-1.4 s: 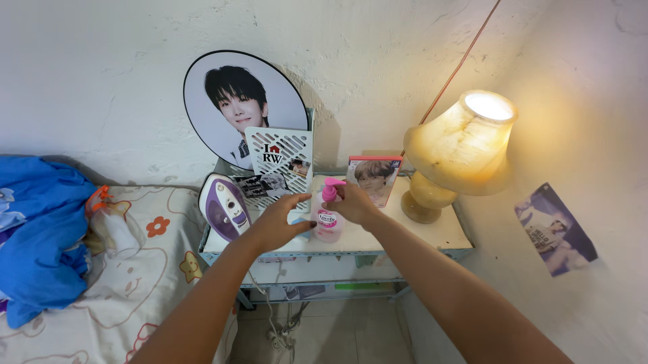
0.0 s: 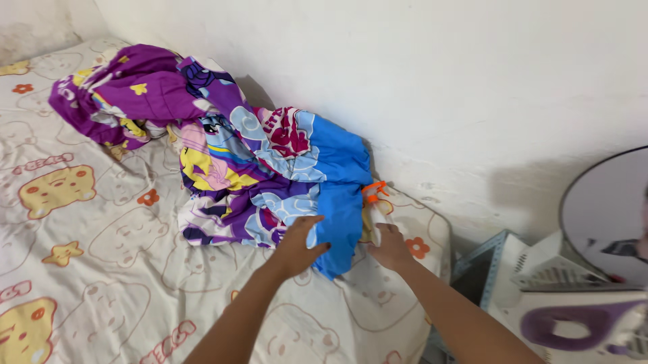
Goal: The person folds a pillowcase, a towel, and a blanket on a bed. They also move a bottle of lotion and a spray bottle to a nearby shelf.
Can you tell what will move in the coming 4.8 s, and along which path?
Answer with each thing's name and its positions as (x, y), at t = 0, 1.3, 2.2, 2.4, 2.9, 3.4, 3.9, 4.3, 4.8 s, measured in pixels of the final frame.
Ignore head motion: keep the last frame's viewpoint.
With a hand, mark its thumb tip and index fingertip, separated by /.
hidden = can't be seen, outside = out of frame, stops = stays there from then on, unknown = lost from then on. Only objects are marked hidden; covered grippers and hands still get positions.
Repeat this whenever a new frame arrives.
clear spray bottle with orange trigger: (379, 210) (622, 285) outside outside outside outside outside hidden hidden
purple and blue pony blanket: (233, 157) (233, 157) (233, 157) (233, 157) (233, 157) (233, 157) (233, 157) (233, 157) (243, 149)
left hand: (328, 247)/(323, 215) (603, 316)/(577, 260) outside outside outside outside (608, 355)/(636, 302) (351, 271)/(349, 227) (277, 245)/(273, 211)
right hand: (368, 247)/(379, 224) (596, 327)/(582, 280) outside outside outside outside outside (384, 281)/(386, 237) (331, 231)/(346, 215)

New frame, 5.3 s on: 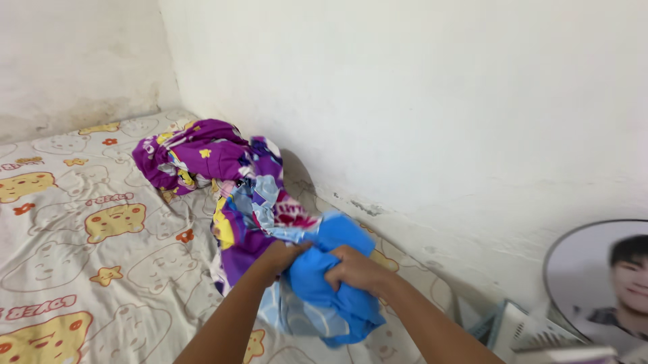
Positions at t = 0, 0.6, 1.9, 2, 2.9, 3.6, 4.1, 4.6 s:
purple and blue pony blanket: (268, 222) (189, 361) outside outside outside outside outside hidden
left hand: (308, 247)/(300, 250) (151, 313)/(160, 305) outside outside outside unknown
right hand: (331, 285)/(326, 281) outside/(251, 333) outside outside outside outside outside outside

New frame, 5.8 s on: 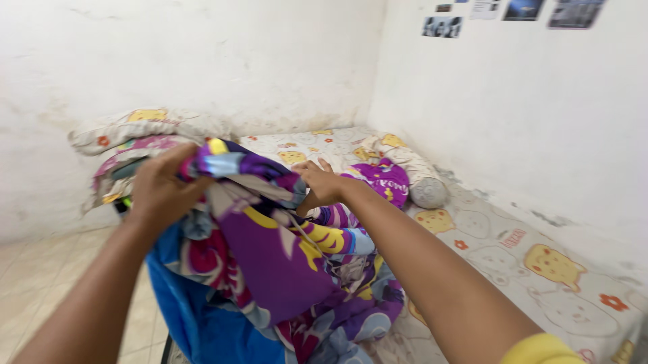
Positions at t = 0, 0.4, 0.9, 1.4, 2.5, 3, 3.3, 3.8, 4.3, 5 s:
purple and blue pony blanket: (278, 263) (263, 261) (309, 260) (238, 244) (87, 167) (45, 117) (66, 144) (107, 143) (78, 145) (42, 163)
left hand: (211, 177)/(202, 162) (181, 187)/(163, 157) (319, 213)/(319, 188) (190, 172)/(200, 157) outside outside outside (84, 104)/(79, 87) outside outside
right hand: (304, 218)/(288, 185) (293, 205)/(299, 199) (315, 178)/(324, 175) (248, 194)/(253, 184) (182, 155)/(183, 154) (73, 47)/(75, 44) (63, 81)/(71, 73) (87, 98)/(82, 93) (134, 142)/(140, 147) (86, 106)/(79, 104)

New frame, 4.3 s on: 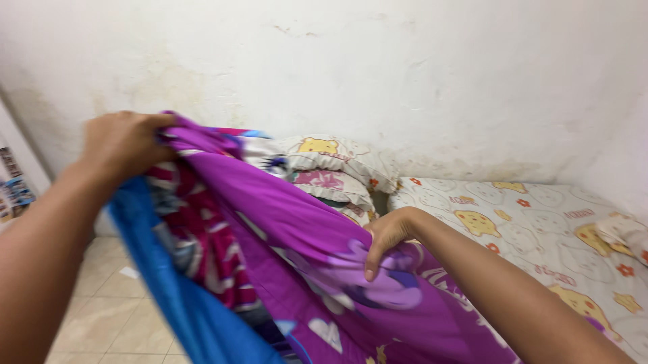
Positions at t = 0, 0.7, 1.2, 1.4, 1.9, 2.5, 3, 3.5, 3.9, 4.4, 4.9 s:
purple and blue pony blanket: (289, 258) (238, 273) (295, 289) (306, 295) (325, 298) (305, 290) (239, 272) (203, 275) (253, 283) (231, 319) (252, 321)
left hand: (180, 154)/(173, 122) (96, 179)/(77, 144) (215, 226)/(205, 154) (266, 207)/(236, 157) (311, 226)/(306, 204) (229, 200)/(219, 184) (95, 187)/(72, 176) (79, 209)/(59, 199) (173, 239)/(160, 202) (181, 250)/(178, 238) (251, 238)/(245, 240)
right hand: (370, 274)/(359, 260) (312, 195)/(299, 181) (354, 186)/(356, 171) (357, 199)/(365, 185) (341, 252)/(329, 230) (371, 265)/(363, 249) (280, 182)/(285, 165) (290, 201)/(273, 162) (320, 175)/(321, 169) (275, 224)/(270, 220) (266, 208)/(273, 211)

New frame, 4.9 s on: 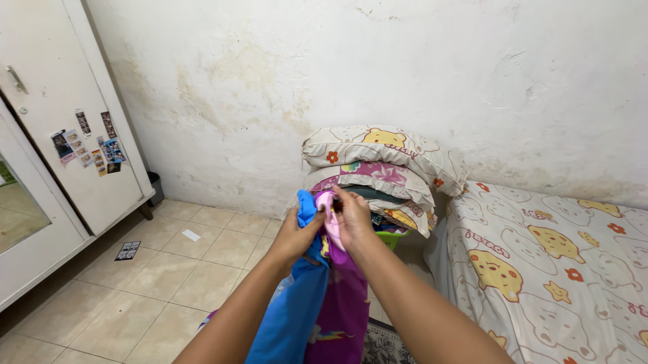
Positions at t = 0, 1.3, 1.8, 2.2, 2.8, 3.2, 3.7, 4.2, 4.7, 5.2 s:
purple and blue pony blanket: (314, 293) (324, 295) (350, 309) (397, 302) (531, 258) (609, 259) (595, 292) (539, 279) (569, 317) (574, 307)
left hand: (324, 214)/(316, 215) (325, 216)/(332, 228) (367, 258)/(371, 249) (422, 272)/(425, 247) (517, 163)/(523, 160) (576, 177)/(595, 172) (511, 313)/(511, 290) (497, 187)/(488, 190) (579, 239)/(555, 182) (439, 227)/(441, 211)
right hand: (336, 187)/(342, 191) (336, 225)/(338, 236) (376, 266)/(376, 243) (465, 251)/(449, 223) outside outside outside outside outside outside

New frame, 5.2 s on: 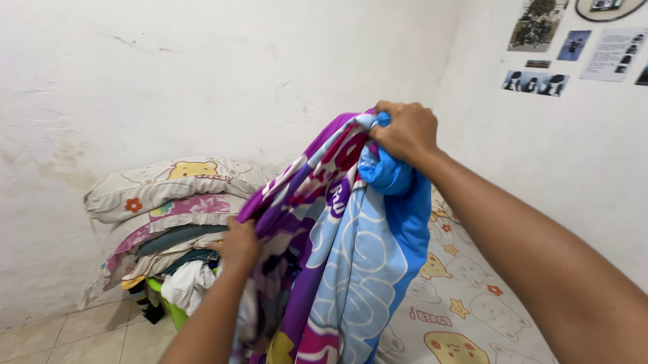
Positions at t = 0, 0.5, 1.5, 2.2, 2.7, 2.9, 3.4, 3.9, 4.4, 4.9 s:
purple and blue pony blanket: (334, 248) (342, 221) (356, 218) (351, 267) (268, 291) (228, 291) (202, 298) (221, 291) (303, 275) (373, 299)
left hand: (252, 238)/(250, 226) (251, 268)/(215, 227) (223, 191)/(216, 182) (232, 190)/(226, 186) (123, 206)/(109, 221) (7, 206)/outside (200, 198)/(195, 214) (224, 209)/(230, 199) (288, 299)/(296, 284) (297, 286)/(302, 268)
right hand: (368, 130)/(377, 117) (423, 83)/(432, 69) (434, 94)/(444, 80) (451, 155)/(458, 157) (341, 200)/(339, 190) (318, 187)/(324, 181) (211, 209)/(214, 204) (244, 225)/(237, 203) (373, 181)/(370, 170) (521, 183)/(525, 163)

